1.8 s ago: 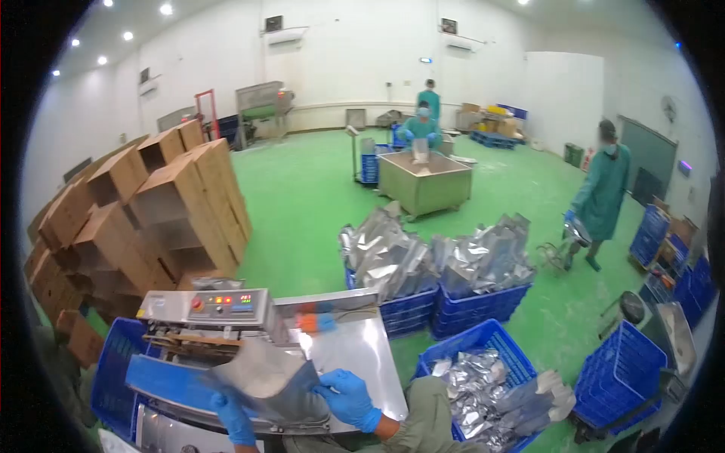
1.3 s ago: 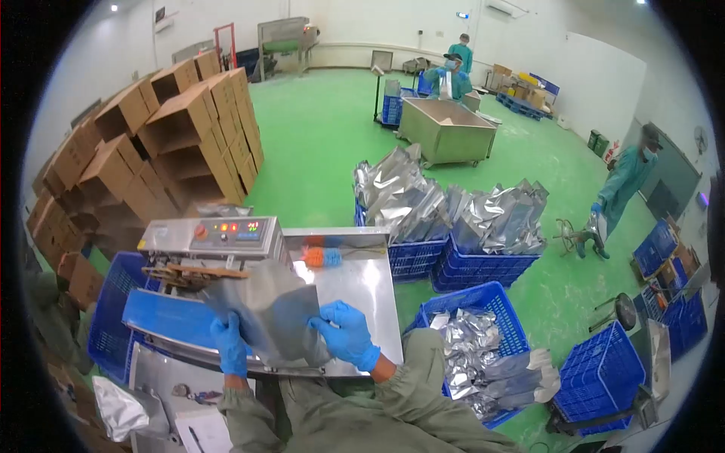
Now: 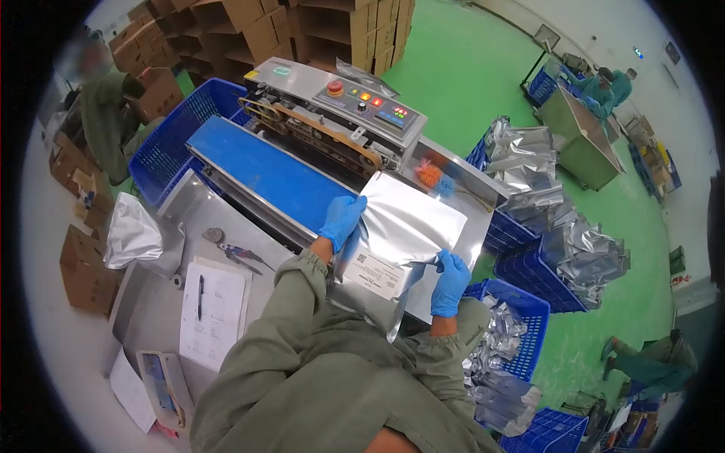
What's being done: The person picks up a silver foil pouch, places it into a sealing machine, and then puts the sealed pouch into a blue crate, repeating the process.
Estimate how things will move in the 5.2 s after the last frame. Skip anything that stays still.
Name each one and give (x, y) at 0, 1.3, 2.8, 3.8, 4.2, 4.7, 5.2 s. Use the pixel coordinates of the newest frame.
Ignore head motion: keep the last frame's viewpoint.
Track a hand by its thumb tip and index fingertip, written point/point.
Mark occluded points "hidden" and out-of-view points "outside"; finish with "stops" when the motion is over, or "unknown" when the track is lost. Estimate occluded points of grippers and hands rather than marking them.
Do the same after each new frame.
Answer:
silver foil pouch: (393, 249) (321, 177) (218, 136) hidden hidden hidden hidden
silver foil pouch: hidden hidden (527, 245) (409, 210) (392, 245) (353, 226) (332, 201)
left hand: (363, 199)/(359, 214) (344, 180)/(343, 176) (380, 201)/(375, 170) (353, 154)/(362, 162) (368, 187)/(361, 197) (337, 169)/(330, 178) (340, 170)/(337, 166)
right hand: (445, 251)/(439, 258) (344, 198)/(341, 203) (546, 259)/(543, 252) (459, 229)/(450, 230) (448, 240)/(443, 251) (407, 217)/(405, 227) (358, 195)/(353, 205)

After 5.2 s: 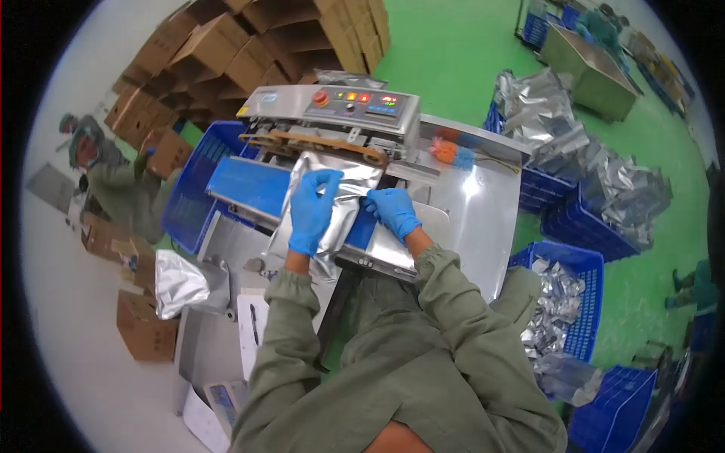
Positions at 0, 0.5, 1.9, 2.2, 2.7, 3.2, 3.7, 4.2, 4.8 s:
silver foil pouch: (338, 210) (349, 219) (349, 219) (349, 219) hidden hidden hidden hidden hidden
silver foil pouch: (563, 377) (591, 371) (404, 191) (414, 184) (433, 223) (398, 223) (341, 206) (228, 176) (228, 176)
silver foil pouch: hidden hidden (561, 404) (561, 404) (561, 404) (561, 404) (561, 404) (598, 381) (589, 371)
left hand: (337, 178)/(335, 175) (418, 213)/(421, 216) (338, 197)/(342, 189) (332, 184)/(342, 182) (380, 181)/(379, 193) (354, 179)/(354, 191) (322, 187)/(319, 180) (442, 250)/(447, 250) (437, 250)/(442, 249)
right hand: (370, 194)/(369, 204) (585, 372)/(585, 376) (461, 227)/(478, 187) (466, 213)/(467, 216) (480, 222)/(474, 233) (439, 209)/(439, 222) (379, 200)/(378, 209) (573, 343)/(573, 347) (595, 370)/(595, 370)

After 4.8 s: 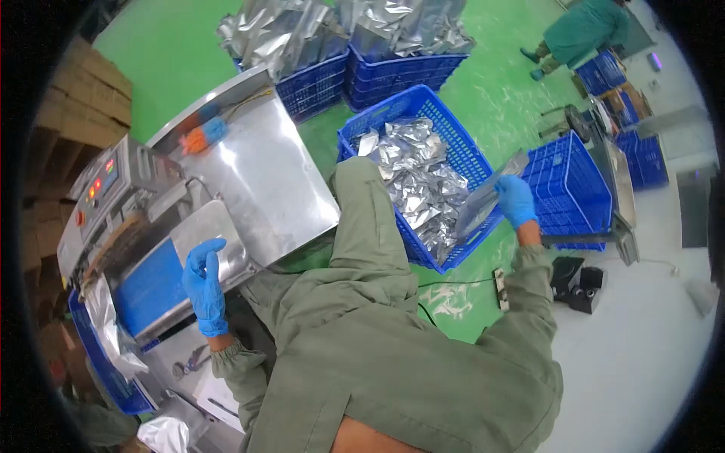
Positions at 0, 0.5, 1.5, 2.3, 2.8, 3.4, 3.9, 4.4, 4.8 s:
silver foil pouch: (487, 200) (73, 376) (110, 309) (135, 321) (131, 305) (146, 266) (98, 345) stops
silver foil pouch: hidden hidden hidden hidden hidden hidden (403, 178) (400, 121) (247, 126)
left hand: (212, 253)/(217, 245) (135, 281)/(126, 260) (111, 268)/(115, 256) (141, 252)/(150, 259) (107, 294)/(107, 290) (184, 230)/(194, 233) (233, 192)/(236, 194) (215, 248)/(219, 242) (187, 265)/(180, 248)
right hand: (501, 186)/(500, 185) (250, 144)/(207, 146) (203, 211)/(200, 214) (200, 214)/(211, 222) (168, 254)/(176, 253) (413, 172)/(414, 177) (405, 166)/(409, 172) (404, 124)/(406, 130) (280, 20)/(290, 50)

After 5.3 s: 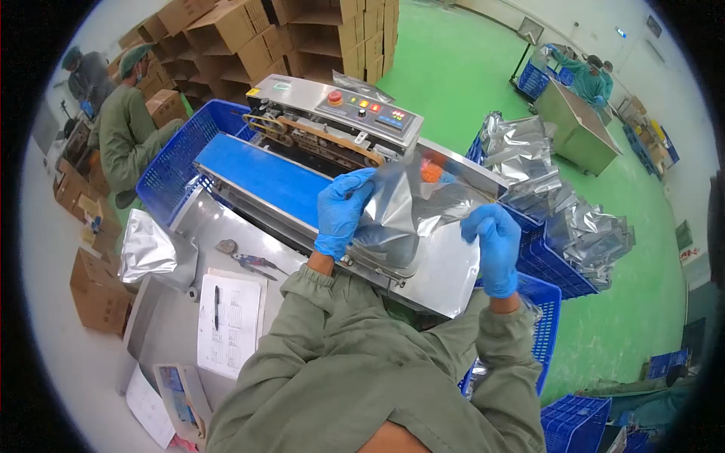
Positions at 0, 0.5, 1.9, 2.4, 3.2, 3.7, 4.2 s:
silver foil pouch: (408, 210) (392, 198) (358, 213) (392, 177) (427, 199) hidden hidden
silver foil pouch: hidden hidden hidden hidden (481, 372) (561, 303) (478, 236)
left hand: (370, 185)/(369, 173) (346, 162)/(354, 163) (333, 169)/(328, 181) (363, 204)/(367, 201) (448, 259)/(447, 261) (426, 264)/(424, 266) (436, 225)/(435, 191)
right hand: (463, 220)/(460, 225) (415, 224)/(416, 215) (401, 211)/(400, 220) (397, 215)/(389, 220) (493, 363)/(490, 369) (559, 317)/(552, 320) (499, 202)/(501, 195)

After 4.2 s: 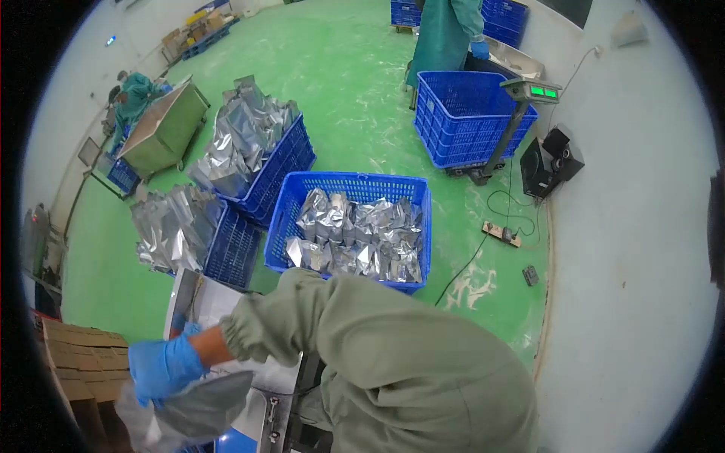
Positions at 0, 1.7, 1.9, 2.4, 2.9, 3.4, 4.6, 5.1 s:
silver foil pouch: (187, 408) (206, 431) (213, 443) (219, 440) outside outside hidden hidden
silver foil pouch: hidden hidden hidden hidden hidden hidden (316, 283) (196, 445)
left hand: (193, 440)/(174, 432) (204, 436)/(211, 432) (215, 434)/(226, 434) (208, 436)/(221, 437) outside (224, 426)/(227, 422) (244, 412)/(243, 405) outside/(186, 452)
right hand: (155, 398)/(150, 393) (211, 367)/(216, 371) (211, 370)/(218, 374) (207, 382)/(215, 384) (211, 419)/(219, 418) (281, 289)/(283, 291) (292, 246)/(293, 237) (153, 402)/(164, 404)

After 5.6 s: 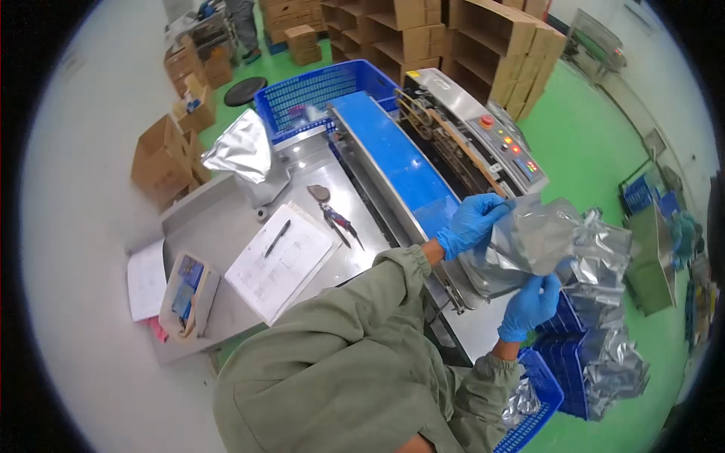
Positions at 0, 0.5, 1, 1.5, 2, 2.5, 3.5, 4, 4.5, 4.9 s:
silver foil pouch: (527, 240) (501, 263) (482, 267) (451, 224) (506, 230) (344, 105) (344, 105) hidden hidden hidden
silver foil pouch: hidden hidden hidden hidden hidden (496, 386) (582, 307) (528, 263) (527, 254) (490, 274)
left hand: (505, 207)/(506, 210) (491, 213)/(485, 221) (476, 213)/(469, 220) (448, 170)/(439, 174) (498, 258)/(491, 260) (535, 311)/(529, 311) (538, 277)/(548, 261) (494, 219)/(495, 217) (511, 199)/(505, 210) (481, 222)/(471, 228)
right hand: (539, 274)/(543, 270) (537, 290)/(529, 297) (524, 280)/(518, 291) (493, 238)/(487, 243) (529, 311)/(523, 307) (506, 387)/(502, 392) (629, 337)/(624, 333) (547, 298)/(554, 298) (555, 293)/(547, 296) (530, 292)/(522, 299)

